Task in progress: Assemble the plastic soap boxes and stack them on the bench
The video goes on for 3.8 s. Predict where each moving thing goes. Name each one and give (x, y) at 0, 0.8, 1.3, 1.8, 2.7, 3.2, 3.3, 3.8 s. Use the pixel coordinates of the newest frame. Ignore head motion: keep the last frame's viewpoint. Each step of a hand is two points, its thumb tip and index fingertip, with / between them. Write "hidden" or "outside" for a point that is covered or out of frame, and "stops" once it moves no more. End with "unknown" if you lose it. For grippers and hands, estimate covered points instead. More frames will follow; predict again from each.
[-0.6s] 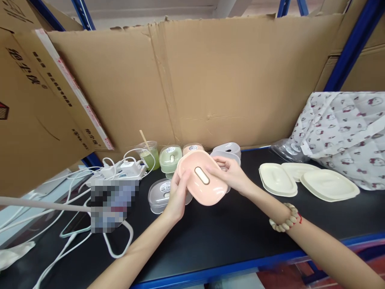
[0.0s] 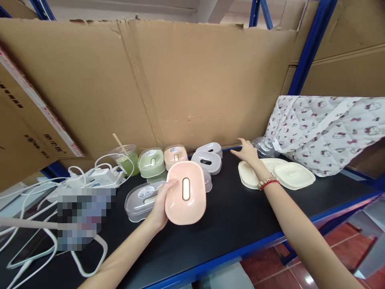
cream soap box tray: (186, 189) (188, 186) (173, 165) (174, 168) (155, 179) (144, 184) stops
pink slotted soap box body: (186, 192) (188, 189) (172, 167) (173, 170) (174, 180) (140, 186) (140, 187) (137, 188)
clear lid with sticker: (263, 146) (255, 144) (255, 146) (166, 166) (168, 179) (138, 180) stops
left hand: (179, 178)/(181, 180) (175, 174)/(182, 175) (158, 163)/(168, 156) (163, 163)/(177, 156) (158, 163)/(157, 151) (132, 170)/(137, 171) (131, 172)/(135, 174) (135, 166)/(136, 160)
right hand: (233, 150)/(238, 139) (250, 151)/(258, 142) (253, 138)/(261, 136) (181, 186)/(175, 162) (188, 170)/(180, 161) (186, 170)/(186, 156) (189, 166)/(189, 154) (212, 160)/(213, 149)

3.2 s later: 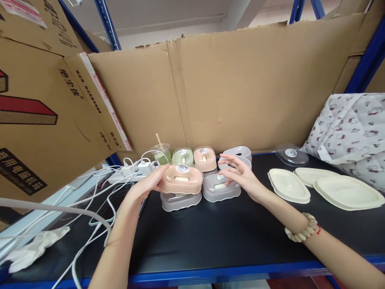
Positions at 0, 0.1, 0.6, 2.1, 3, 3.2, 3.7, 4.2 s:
gray slotted soap box body: (232, 163) (232, 163) (235, 166) (217, 181) (215, 181) (215, 185) (218, 187) (221, 195)
cream soap box tray: (289, 185) (289, 185) (289, 185) hidden (241, 156) (215, 183) (217, 184) (222, 191)
left hand: (172, 165)/(175, 166) (171, 167)/(173, 169) (174, 162)/(174, 157) (205, 171)/(214, 175) (201, 169)/(211, 169) (201, 169)/(205, 165) (213, 176)/(211, 172) (212, 177)/(212, 182)
right hand: (220, 171)/(218, 157) (222, 167)/(221, 156) (243, 164)/(243, 153) unknown

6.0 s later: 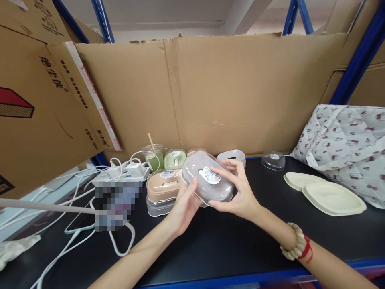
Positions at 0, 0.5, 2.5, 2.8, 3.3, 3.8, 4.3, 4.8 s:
cream soap box tray: (203, 173) (207, 176) (210, 180) stops
cream soap box tray: (298, 180) (298, 180) hidden (257, 161) (250, 162) (216, 159) (213, 193) (228, 230)
left hand: (196, 173)/(201, 163) (204, 180)/(202, 169) (220, 211)/(228, 208) (216, 205)/(224, 201) (217, 194)/(219, 197) (190, 198)/(204, 171) (202, 189)/(202, 191) (226, 214)/(217, 225)
right hand: (208, 202)/(208, 172) (218, 176)/(211, 177) unknown

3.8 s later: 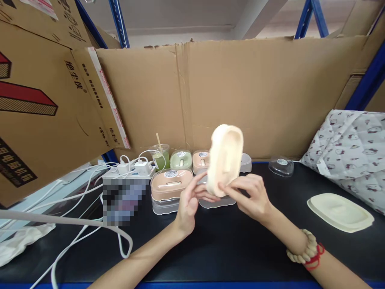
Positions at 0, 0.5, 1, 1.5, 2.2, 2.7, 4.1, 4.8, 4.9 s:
cream soap box tray: (225, 161) (215, 194) (235, 229) (221, 208) (218, 206) (192, 174) (248, 162) (217, 192) (220, 198)
gray slotted soap box body: (245, 161) (245, 161) (236, 162) (249, 162) (262, 160) (229, 164) (205, 177) (219, 193) (224, 196)
left hand: (196, 198)/(209, 172) (208, 191)/(207, 193) (231, 216)/(221, 227) (216, 191)/(220, 190) (213, 184)/(216, 188) (179, 164)/(185, 166) (194, 170)/(200, 168) (213, 189)/(206, 184) (218, 192)/(213, 184)
right hand: (234, 184)/(220, 182) (255, 161)/(255, 146) (243, 171)/(238, 163) (252, 167)/(249, 165) (260, 164)/(256, 166) (241, 173)/(234, 176) (259, 159)/(256, 152) (219, 191)/(216, 180) (221, 200)/(221, 178)

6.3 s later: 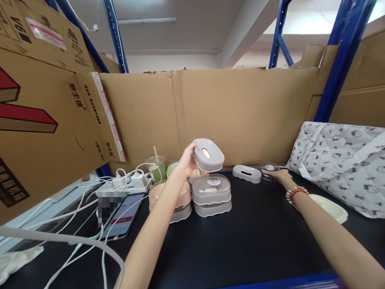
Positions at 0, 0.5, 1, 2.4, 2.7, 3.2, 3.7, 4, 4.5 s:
cream soap box tray: (206, 153) (207, 155) (202, 154) hidden hidden hidden (205, 145) (207, 146) (209, 144)
gray slotted soap box body: (208, 154) (208, 156) (203, 155) (216, 155) (215, 155) (213, 147) (206, 143) (209, 147) (209, 145)
clear lid with sticker: (254, 166) (232, 159) (204, 150) (218, 158) (217, 158) (214, 146) (206, 140) (209, 143) (210, 141)
left hand: (200, 144)/(201, 147) (199, 148)/(200, 149) (202, 142)/(200, 146) (222, 152)/(209, 143) (216, 143)/(209, 141) (207, 134)/(205, 139) unknown

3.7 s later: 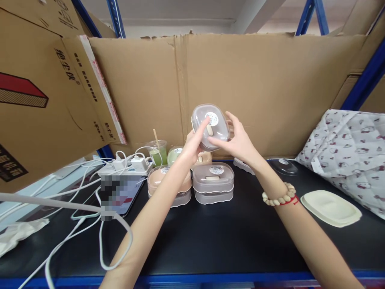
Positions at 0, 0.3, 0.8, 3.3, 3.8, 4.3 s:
cream soap box tray: (210, 129) (212, 132) (214, 129) (209, 132) (234, 150) hidden
gray slotted soap box body: (211, 128) (214, 133) (215, 131) (207, 130) (234, 150) (223, 166)
clear lid with sticker: (212, 124) (215, 128) (216, 125) (213, 128) (231, 148) (223, 162)
gray slotted soap box body: (242, 165) (242, 165) (242, 165) (242, 165) (242, 165) (249, 163)
right hand: (208, 139)/(223, 111) (208, 137)/(214, 120) (211, 133)/(217, 115) (215, 124)/(214, 110) (229, 145)/(237, 140) (230, 163)/(234, 158)

